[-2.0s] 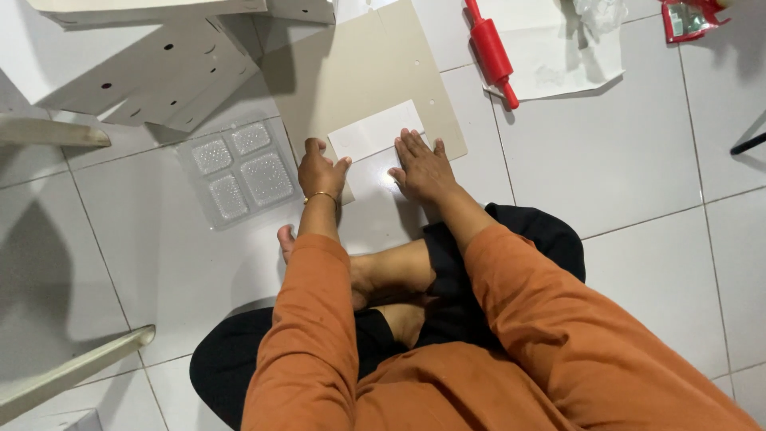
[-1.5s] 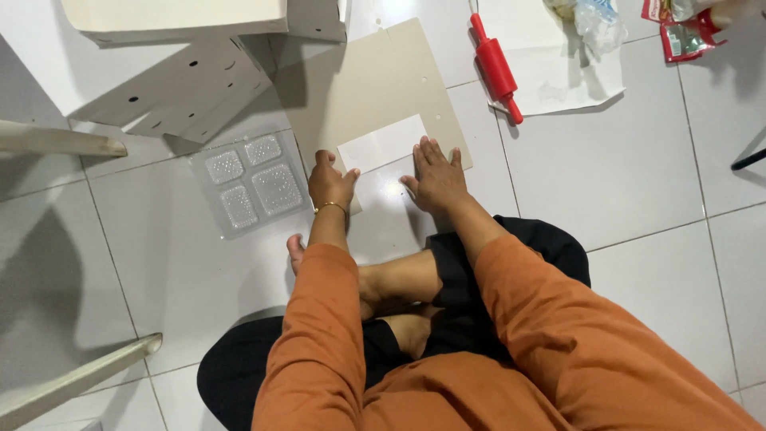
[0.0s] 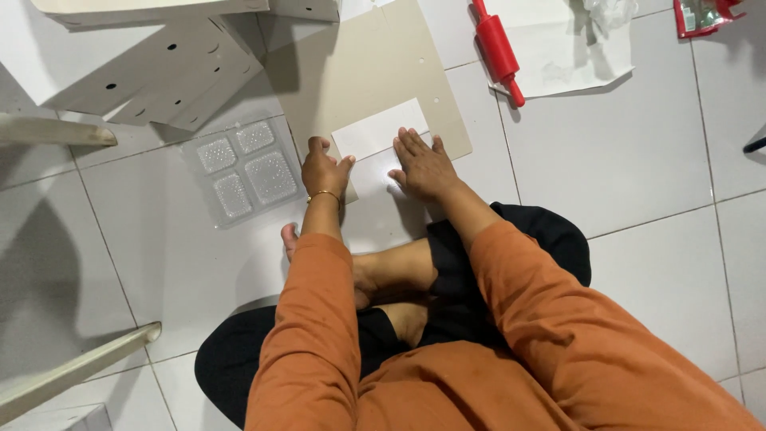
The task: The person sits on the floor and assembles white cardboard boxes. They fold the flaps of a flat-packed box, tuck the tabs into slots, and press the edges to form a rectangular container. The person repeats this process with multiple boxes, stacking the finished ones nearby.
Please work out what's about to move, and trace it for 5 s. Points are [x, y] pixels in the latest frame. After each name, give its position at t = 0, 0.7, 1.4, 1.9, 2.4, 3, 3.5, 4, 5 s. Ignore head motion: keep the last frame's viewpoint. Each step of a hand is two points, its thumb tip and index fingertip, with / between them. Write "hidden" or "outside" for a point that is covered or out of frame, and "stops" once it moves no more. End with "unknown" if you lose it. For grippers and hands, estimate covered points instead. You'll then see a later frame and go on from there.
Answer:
flat white and beige cardboard box blank: [369, 95] [366, 93] [367, 92] [367, 88] [372, 98] [416, 78] [417, 114] [379, 133] [365, 131]
left hand: [351, 160]/[327, 146] [354, 158]/[328, 145] [353, 159]/[327, 146] [349, 164]/[329, 145] [352, 153]/[310, 151] [379, 103]/[395, 103] [329, 135]/[350, 125] [367, 202]/[364, 156] [350, 190]/[361, 162]
right hand: [387, 169]/[395, 142] [355, 190]/[357, 153] [379, 173]/[382, 147] [441, 133]/[471, 106] [446, 126]/[454, 135] [363, 206]/[366, 197] [516, 112]/[509, 105] [392, 159]/[390, 156] [410, 167]/[406, 164]

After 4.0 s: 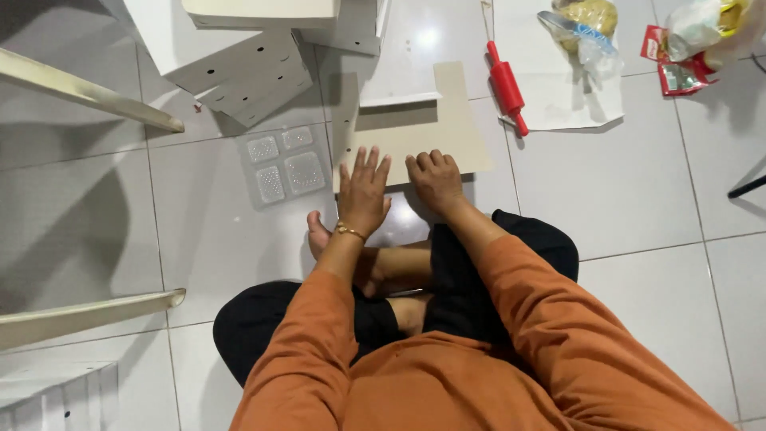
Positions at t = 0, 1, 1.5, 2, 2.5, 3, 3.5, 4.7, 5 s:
flat white and beige cardboard box blank: [405, 141] [391, 145] [387, 139] [390, 137] [390, 130] [391, 126] [394, 123] [395, 115] [396, 113]
left hand: [387, 200]/[389, 158] [371, 196]/[384, 172] [378, 192]/[383, 185] [369, 178]/[376, 172] [427, 176]/[427, 155] [424, 160]/[421, 163] [359, 177]/[370, 163] [377, 156]/[353, 135] [381, 154]/[347, 125]
right hand: [413, 165]/[411, 163] [427, 178]/[424, 176] [434, 171]/[431, 168] [446, 166]/[440, 169] [443, 159]/[442, 162] [440, 160]/[444, 167] [429, 170]/[421, 151] [421, 153]/[440, 117] [422, 151]/[442, 115]

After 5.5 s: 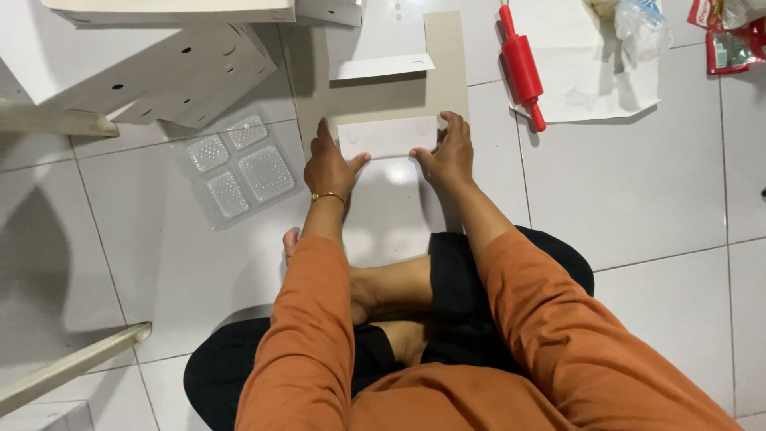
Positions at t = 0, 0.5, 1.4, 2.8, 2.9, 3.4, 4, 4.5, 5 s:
left hand: [366, 156]/[322, 121] [366, 157]/[320, 124] [357, 163]/[316, 126] [350, 162]/[314, 126] stops
right hand: [413, 155]/[443, 115] [375, 183]/[369, 162] [401, 186]/[417, 154] [386, 188]/[391, 157] [394, 187]/[400, 154] [419, 185]/[428, 152] [355, 196]/[356, 161] [387, 191]/[389, 158] [419, 186]/[424, 154]

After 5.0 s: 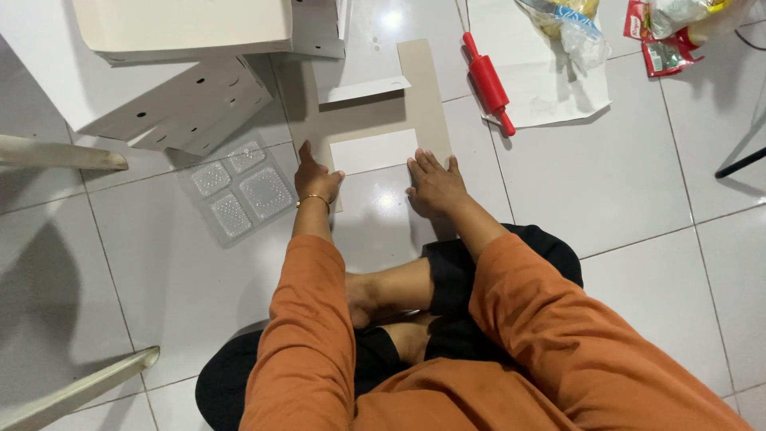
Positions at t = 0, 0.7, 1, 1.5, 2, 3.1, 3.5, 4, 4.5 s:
flat white and beige cardboard box blank: [370, 122] [369, 120] [369, 122] [368, 122] [367, 121] [411, 130] [399, 206] [396, 195] [391, 212]
left hand: [341, 174]/[305, 145] [343, 174]/[308, 145] [342, 175]/[306, 146] [340, 174]/[305, 146] [338, 174]/[302, 146] [365, 190]/[392, 160] [332, 200]/[343, 184] [342, 231]/[217, 243] [349, 193]/[348, 179]
right hand: [408, 189]/[410, 161] [351, 202]/[347, 170] [358, 202]/[358, 170] [381, 186]/[392, 160] [379, 190]/[388, 159] [411, 163]/[415, 159] [449, 168]/[466, 162] [420, 146]/[448, 167] [409, 194]/[393, 174]

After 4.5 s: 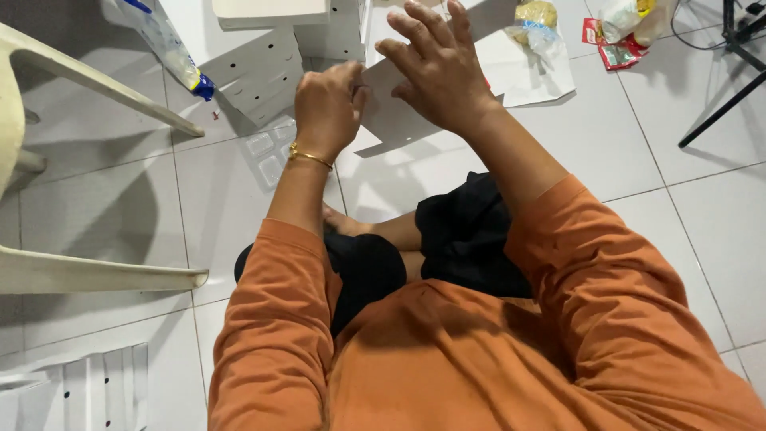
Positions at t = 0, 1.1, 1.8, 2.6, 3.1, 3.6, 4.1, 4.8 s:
flat white and beige cardboard box blank: [389, 105] [387, 108] [383, 119] [387, 137] [411, 97] [420, 141] [399, 137] [398, 93]
left hand: [361, 90]/[361, 77] [333, 59]/[251, 23] [320, 123]/[317, 99] [307, 83]/[289, 85] [402, 127]/[320, 41] [402, 147]/[353, 49] [361, 100]/[322, 62] [387, 107]/[392, 93]
right hand: [400, 88]/[385, 48] [405, 71]/[462, 70] [442, 77]/[408, 80] [440, 71]/[449, 86] [413, 76]/[414, 69] [425, 63]/[470, 79] [409, 62]/[433, 26] [398, 111]/[416, 78]

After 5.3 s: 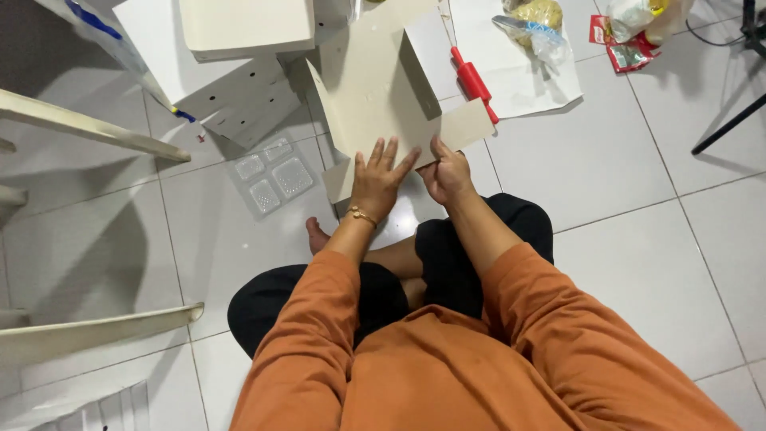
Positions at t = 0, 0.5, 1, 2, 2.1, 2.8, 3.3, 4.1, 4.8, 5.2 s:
flat white and beige cardboard box blank: [381, 102] [373, 131] [373, 125] [376, 140] [378, 140] [382, 145] [377, 140] [373, 130] [378, 125] [375, 119]
left hand: [393, 171]/[419, 151] [366, 190]/[376, 168] [371, 189]/[373, 163] [372, 207]/[363, 170] [371, 206]/[363, 171] [374, 214]/[363, 169] [371, 206]/[364, 173] [368, 190]/[367, 171] [354, 170]/[353, 165] [357, 163]/[343, 149]
right hand: [436, 135]/[425, 134] [436, 145]/[478, 134] [376, 173]/[372, 150] [414, 199]/[414, 150] [414, 199]/[418, 151] [429, 199]/[401, 157] [405, 203]/[395, 159] [411, 169]/[401, 160] [410, 156]/[415, 150] [401, 150]/[421, 130]

